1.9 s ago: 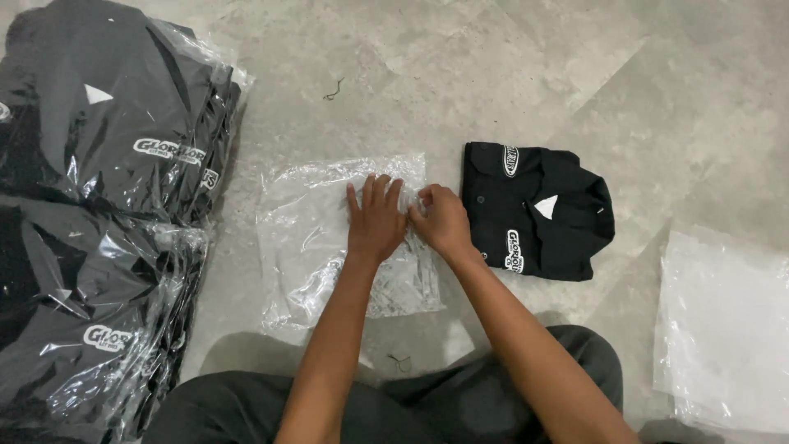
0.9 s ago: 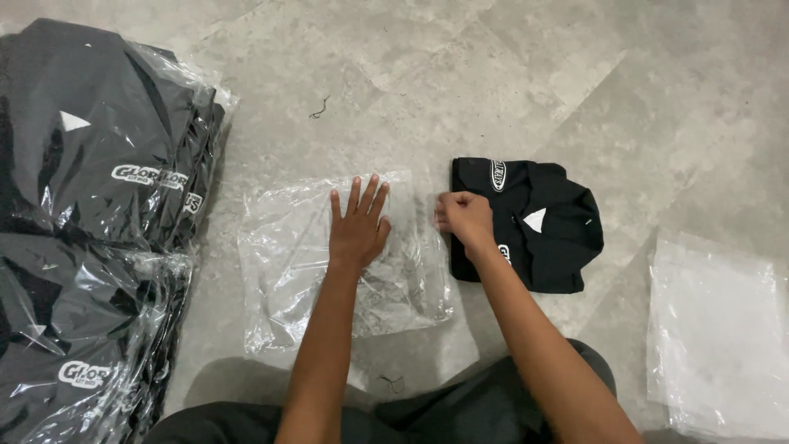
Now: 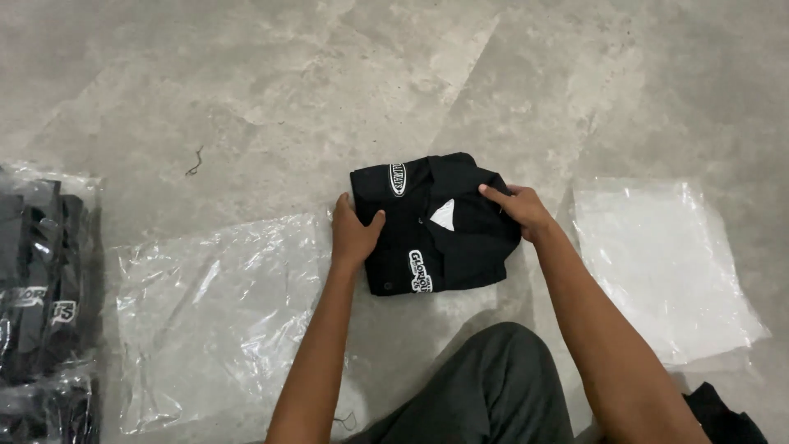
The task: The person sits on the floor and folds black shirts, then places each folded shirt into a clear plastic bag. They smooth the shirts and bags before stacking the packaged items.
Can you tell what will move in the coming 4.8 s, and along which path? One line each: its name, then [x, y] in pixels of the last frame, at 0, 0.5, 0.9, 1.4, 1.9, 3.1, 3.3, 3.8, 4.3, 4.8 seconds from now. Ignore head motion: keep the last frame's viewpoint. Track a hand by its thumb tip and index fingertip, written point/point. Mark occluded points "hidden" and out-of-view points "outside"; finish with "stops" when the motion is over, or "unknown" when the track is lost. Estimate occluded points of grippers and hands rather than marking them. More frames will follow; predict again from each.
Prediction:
folded black shirt: [434, 224] [454, 193] [464, 234] [463, 263] [457, 260] [468, 270] [465, 266] [440, 252] [379, 296] [360, 363]
clear plastic bag: [222, 321] [222, 321] [222, 321] [222, 321] [222, 321] [222, 321] [222, 321] [238, 320] [248, 268] [235, 256]
left hand: [382, 209]/[343, 194] [394, 193]/[389, 176] [398, 254]/[398, 247] [394, 257]/[385, 230] [403, 250]/[374, 220] [437, 289]/[442, 283] [439, 289]/[442, 279] [324, 318]/[310, 298] [303, 312]/[299, 309] [280, 286]/[284, 288]
right hand: [479, 185]/[500, 188] [494, 189]/[502, 176] [517, 254]/[513, 240] [542, 257]/[521, 229] [466, 246]/[453, 190] [477, 309]/[449, 245] [465, 279]/[445, 243] [452, 288]/[455, 224] [405, 320]/[400, 255] [399, 379]/[375, 327]

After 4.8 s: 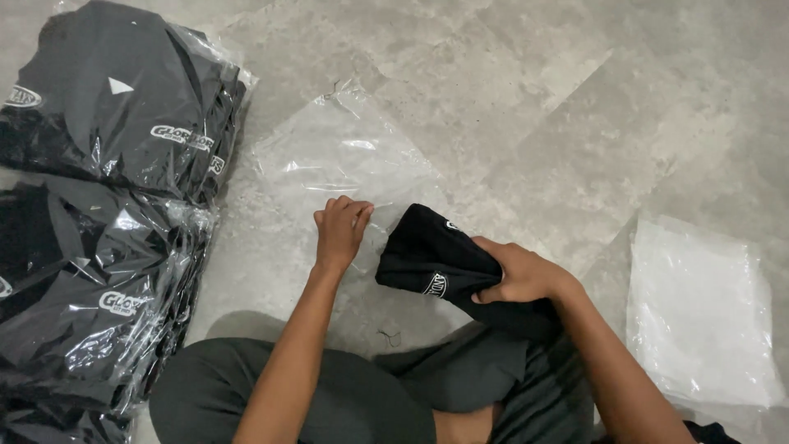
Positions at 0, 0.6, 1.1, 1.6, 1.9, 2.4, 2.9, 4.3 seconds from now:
folded black shirt: [454, 266] [441, 232] [436, 245] [411, 214] [396, 210] [418, 236] [397, 218] [378, 161]
clear plastic bag: [345, 173] [336, 171] [344, 179] [360, 163] [346, 173] [374, 195] [366, 189] [376, 169]
left hand: [373, 210]/[371, 214] [371, 200]/[373, 198] [388, 209]/[390, 201] [382, 223]/[385, 215] [377, 253]/[334, 254] [390, 272]/[381, 264] [376, 276]/[360, 261] [391, 267]/[374, 253]
right hand: [472, 297]/[457, 256] [450, 266]/[462, 222] [427, 269]/[436, 228] [405, 237]/[427, 209] [392, 233]/[414, 202] [413, 252]/[434, 208] [400, 238]/[429, 219] [382, 177]/[408, 159]

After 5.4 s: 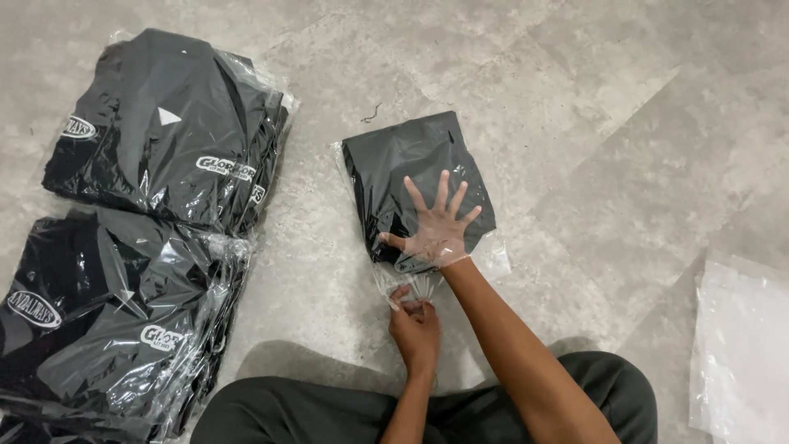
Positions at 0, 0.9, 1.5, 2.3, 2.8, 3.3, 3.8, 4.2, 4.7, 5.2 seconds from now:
folded black shirt: [415, 189] [417, 193] [425, 205] stops
clear plastic bag: [418, 200] [418, 203] [422, 214] [426, 213] [424, 212] [421, 211] [422, 213] [431, 222] [427, 217] [425, 212]
left hand: [424, 302]/[411, 288] [423, 301]/[403, 290] [389, 313]/[383, 306] [397, 305]/[376, 308] [387, 309]/[375, 314] [376, 309]/[365, 308] [369, 313]/[364, 306] [407, 306]/[399, 279] [397, 296]/[407, 290] [395, 296]/[404, 291]
right hand: [377, 235]/[408, 177] [428, 239]/[434, 204] [519, 264]/[522, 262] [516, 267]/[513, 271] [515, 267]/[513, 271] [516, 269]/[514, 272] [516, 273]/[514, 277] [526, 282]/[530, 267] [480, 279]/[479, 278] [471, 273]/[480, 279]

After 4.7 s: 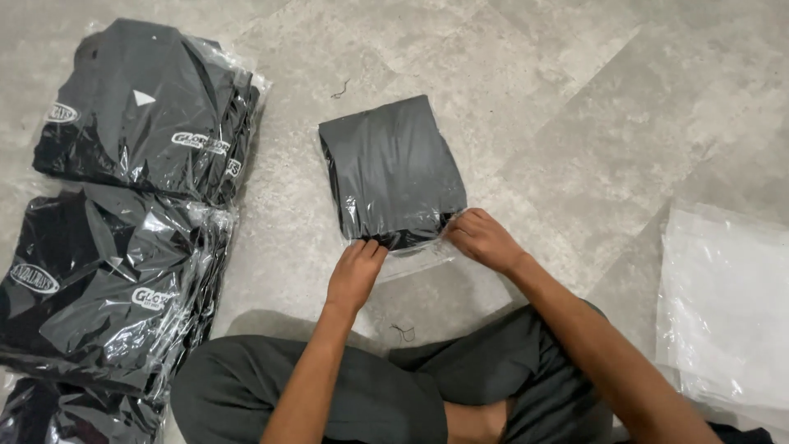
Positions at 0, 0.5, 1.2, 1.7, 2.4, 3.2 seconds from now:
folded black shirt: [392, 173] [389, 169] [383, 164] [382, 164] [381, 163] [383, 157]
clear plastic bag: [394, 184] [393, 180] [388, 176] [388, 176] [386, 175] [386, 167]
left hand: [373, 262]/[382, 256] [372, 263]/[381, 258] [346, 294]/[372, 261] [352, 285]/[349, 278] [350, 285]/[346, 280] [366, 277]/[360, 247]
right hand: [447, 238]/[447, 238] [438, 234]/[448, 239] [459, 245]/[441, 232] [472, 231]/[470, 233] [470, 238]/[477, 235] [478, 219]/[480, 219]

